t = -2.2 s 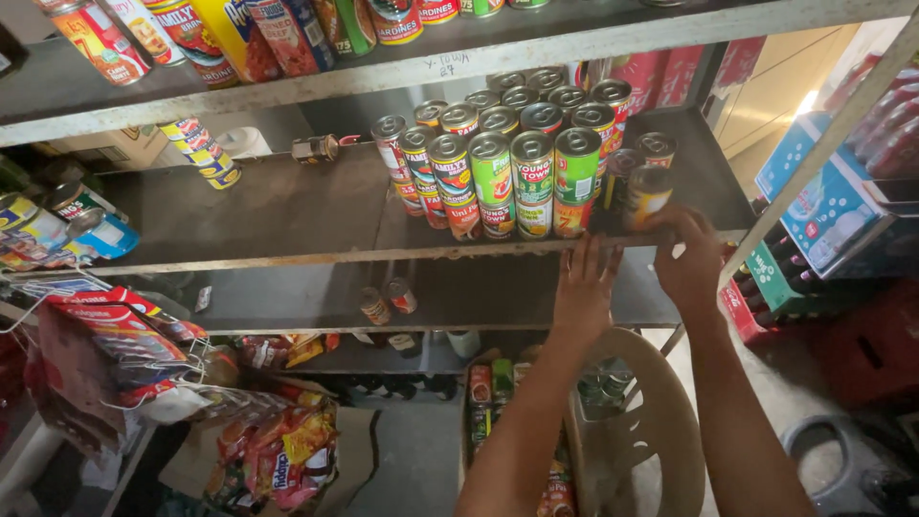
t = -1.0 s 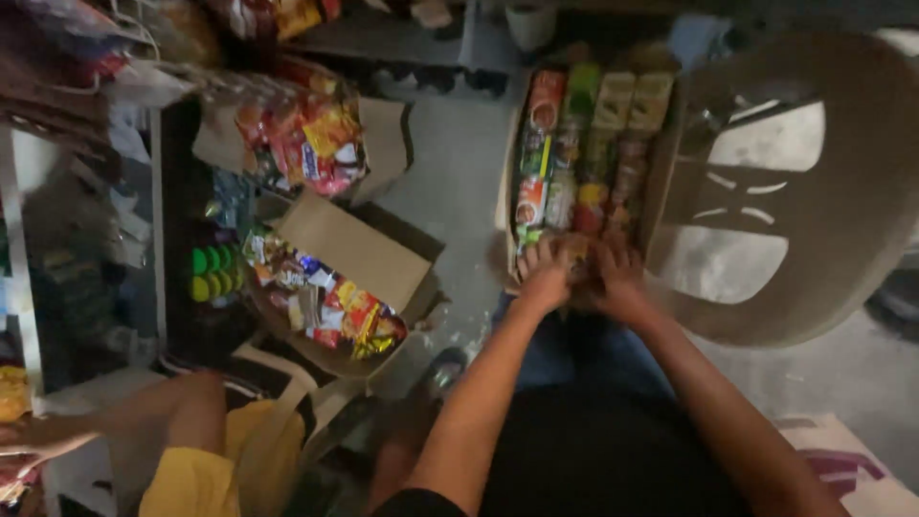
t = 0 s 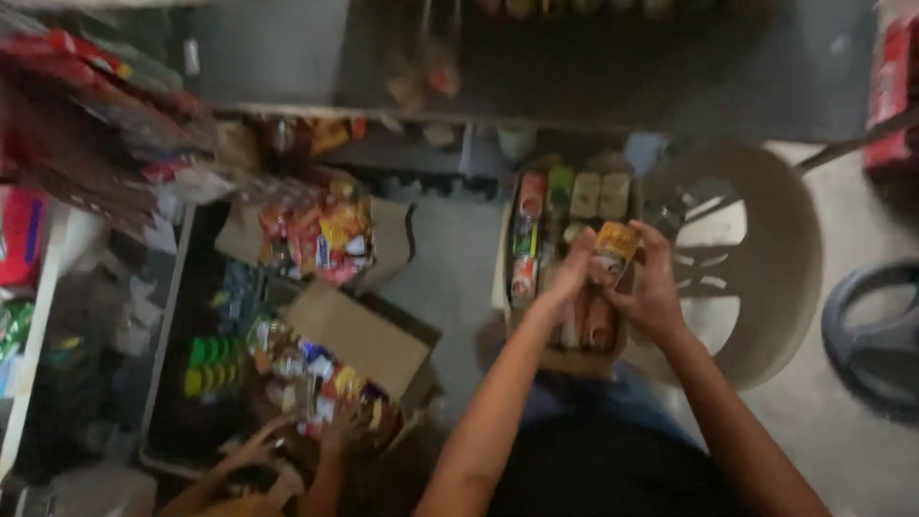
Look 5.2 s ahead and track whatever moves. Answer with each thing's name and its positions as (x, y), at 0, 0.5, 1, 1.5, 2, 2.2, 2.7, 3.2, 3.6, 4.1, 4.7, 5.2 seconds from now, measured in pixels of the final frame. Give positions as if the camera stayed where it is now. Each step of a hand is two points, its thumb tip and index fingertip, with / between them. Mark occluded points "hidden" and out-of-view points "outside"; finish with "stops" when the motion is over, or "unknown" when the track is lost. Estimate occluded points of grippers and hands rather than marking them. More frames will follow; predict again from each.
yellow-label can: (613, 254) outside outside outside stops
light green-label can: hidden hidden hidden hidden (575, 263) (569, 267) (568, 296) (901, 67) outside outside hidden hidden
red Uni Pak can: hidden hidden hidden hidden (599, 348) (599, 348) (599, 348) (599, 348) (599, 348) (599, 348) (599, 348) (613, 362)
left hand: (587, 235)/(600, 235) (844, 39)/outside (811, 89)/outside (640, 223)/(660, 161) (554, 332)/(535, 300) (573, 357)/(566, 323) (545, 300)/(568, 301) (715, 208)/(719, 185) outside outside (659, 286)/(657, 269) (597, 391)/(595, 375)
right hand: (605, 282)/(637, 221) outside outside (767, 145)/(817, 95) (583, 315)/(587, 276) (569, 294)/(589, 250) (570, 317)/(567, 294) (906, 114)/outside outside outside (843, 129)/(862, 111) (611, 387)/(605, 359)

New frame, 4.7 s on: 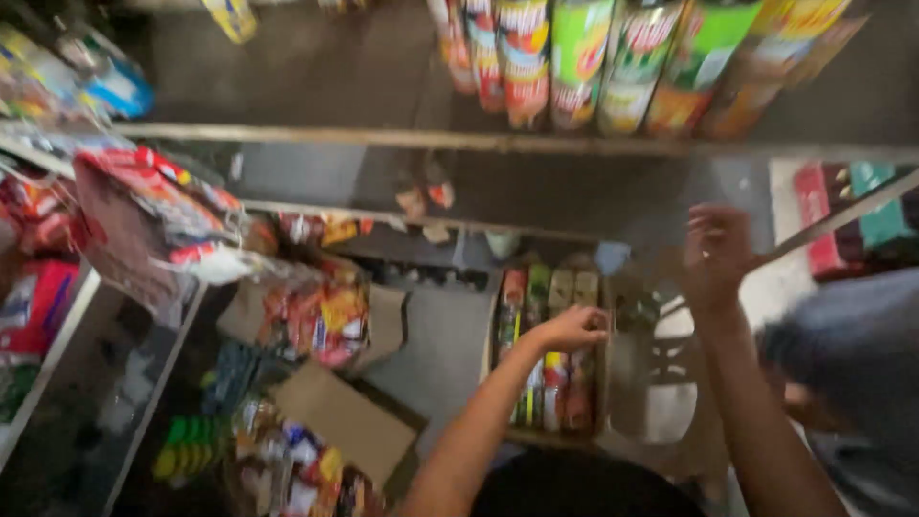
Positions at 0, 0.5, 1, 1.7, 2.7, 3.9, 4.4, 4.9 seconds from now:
red Uni Pak can: (577, 406) (585, 421) (576, 425) (610, 227) (467, 106) hidden hidden hidden
left hand: (609, 340)/(608, 327) (568, 445)/(567, 431) (549, 439)/(552, 434) (583, 227)/(591, 209) (474, 124)/(434, 81) (536, 439)/(535, 402) (539, 412)/(533, 380) (544, 387)/(536, 375)
right hand: (697, 221)/(705, 210) (577, 436)/(572, 410) (568, 436)/(567, 400) (600, 266)/(619, 227) (517, 193)/(513, 151) (576, 404)/(569, 377) (550, 400)/(544, 370) (546, 417)/(553, 374)

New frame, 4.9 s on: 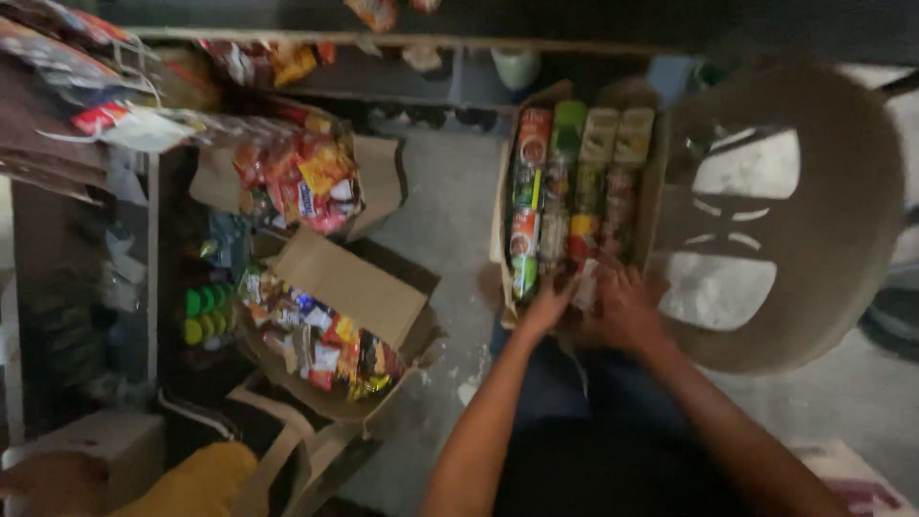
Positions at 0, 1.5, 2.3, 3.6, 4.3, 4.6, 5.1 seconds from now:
red Uni Pak can: (584, 284) outside outside hidden hidden hidden outside
dark Young's Town can with yellow stripe: (552, 292) (552, 292) (552, 292) (552, 292) (545, 304) (564, 294) outside
left hand: (580, 277)/(569, 260) outside outside (551, 318)/(540, 293) (545, 337)/(536, 306) (555, 306)/(545, 293) (853, 48)/outside
right hand: (583, 316)/(594, 267) (495, 6)/outside (504, 27)/outside (601, 327)/(596, 311) (546, 320)/(555, 304) (576, 311)/(571, 310) (903, 60)/outside

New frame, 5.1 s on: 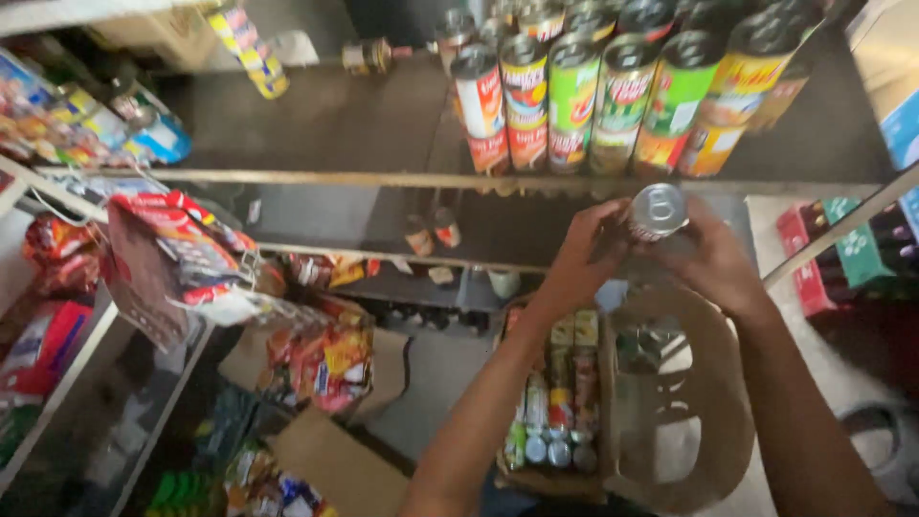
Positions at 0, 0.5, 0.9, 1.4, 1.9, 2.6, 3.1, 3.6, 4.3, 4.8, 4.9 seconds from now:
orange-label can: (709, 149) (709, 149) (709, 149) (696, 141) (701, 134) (705, 127) (718, 108) (712, 104) (715, 95) hidden hidden
yellow-label can: (747, 75) (747, 75) (747, 75) (747, 75) (736, 63) (746, 55) (766, 38) (767, 32) (863, 6) stops
dark Young's Town can with yellow stripe: (655, 215) (765, 161) (760, 123) (752, 128) (752, 122) (775, 138) (782, 131) (765, 131) (693, 134) (720, 153) (720, 153)
left hand: (624, 245)/(620, 205) (693, 200)/(712, 174) (704, 207)/(730, 164) (700, 204)/(718, 144) (722, 198)/(727, 135) (726, 192)/(733, 131) (737, 188)/(745, 114) (745, 176)/(729, 102) (668, 233)/(668, 176) (590, 403)/(586, 368) (579, 447)/(567, 404)
right hand: (645, 250)/(651, 208) (740, 192)/(779, 145) (745, 158)/(793, 115) (730, 165)/(785, 118) (734, 153)/(787, 116) (762, 156)/(813, 118) (762, 162)/(810, 121) (757, 162)/(804, 123) (679, 166)/(732, 124) (625, 332)/(631, 304) (608, 380)/(607, 357)

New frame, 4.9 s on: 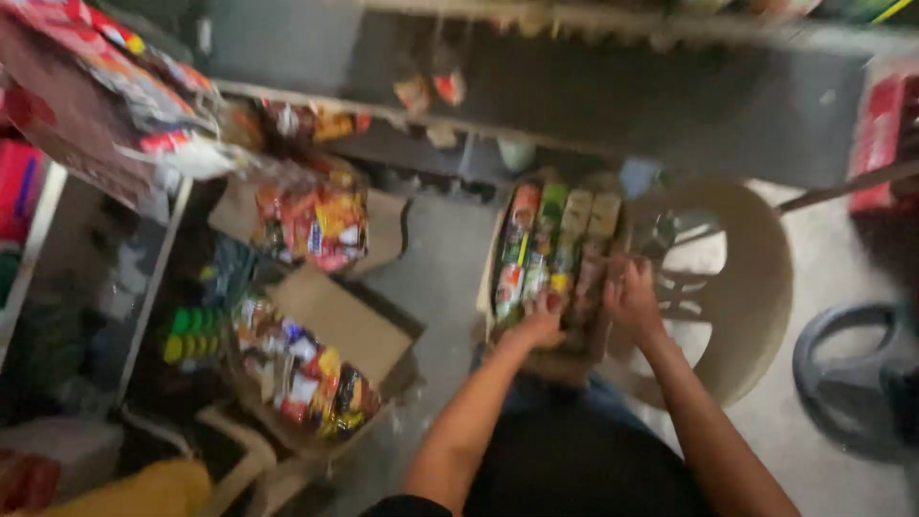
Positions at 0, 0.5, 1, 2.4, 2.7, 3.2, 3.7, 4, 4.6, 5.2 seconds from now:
maroon Young's Town can: hidden (573, 283) (571, 289) outside outside outside outside outside outside outside
left hand: (566, 336)/(561, 294) (541, 375)/(540, 357) (540, 372)/(539, 350) (891, 159)/outside (880, 156)/outside (829, 122)/(892, 39) (831, 131)/(881, 23) (798, 135)/(859, 36) (812, 110)/(868, 15) (817, 117)/(866, 37)
right hand: (612, 279)/(617, 256) (557, 328)/(566, 287) (568, 304)/(568, 292) outside outside outside outside outside outside outside

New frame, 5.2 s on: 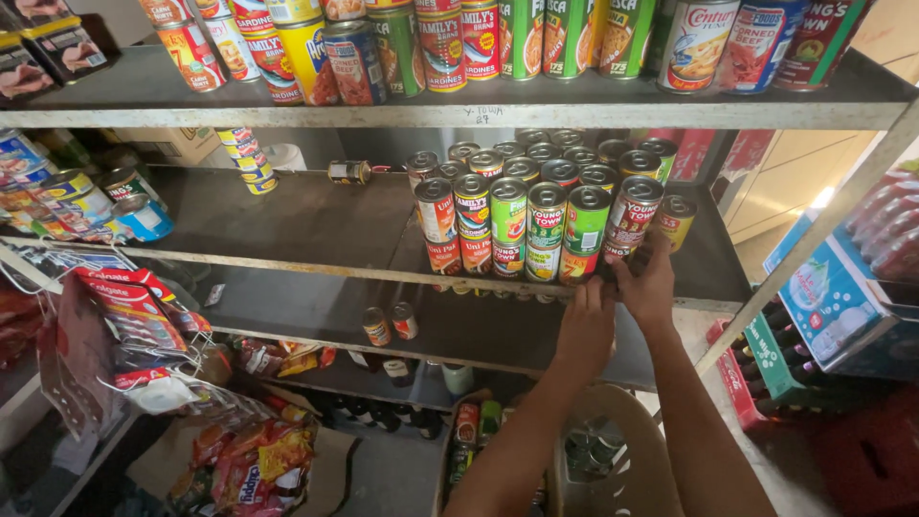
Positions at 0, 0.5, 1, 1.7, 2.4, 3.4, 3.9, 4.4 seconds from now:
left hand: (609, 325)/(609, 287) (616, 331)/(605, 273) (608, 332)/(603, 272) (607, 330)/(602, 273) (608, 331)/(603, 274) outside outside outside
right hand: (609, 256)/(643, 229) (618, 243)/(641, 219) (617, 242)/(637, 219) (616, 239)/(639, 215) (620, 245)/(638, 222) outside outside outside

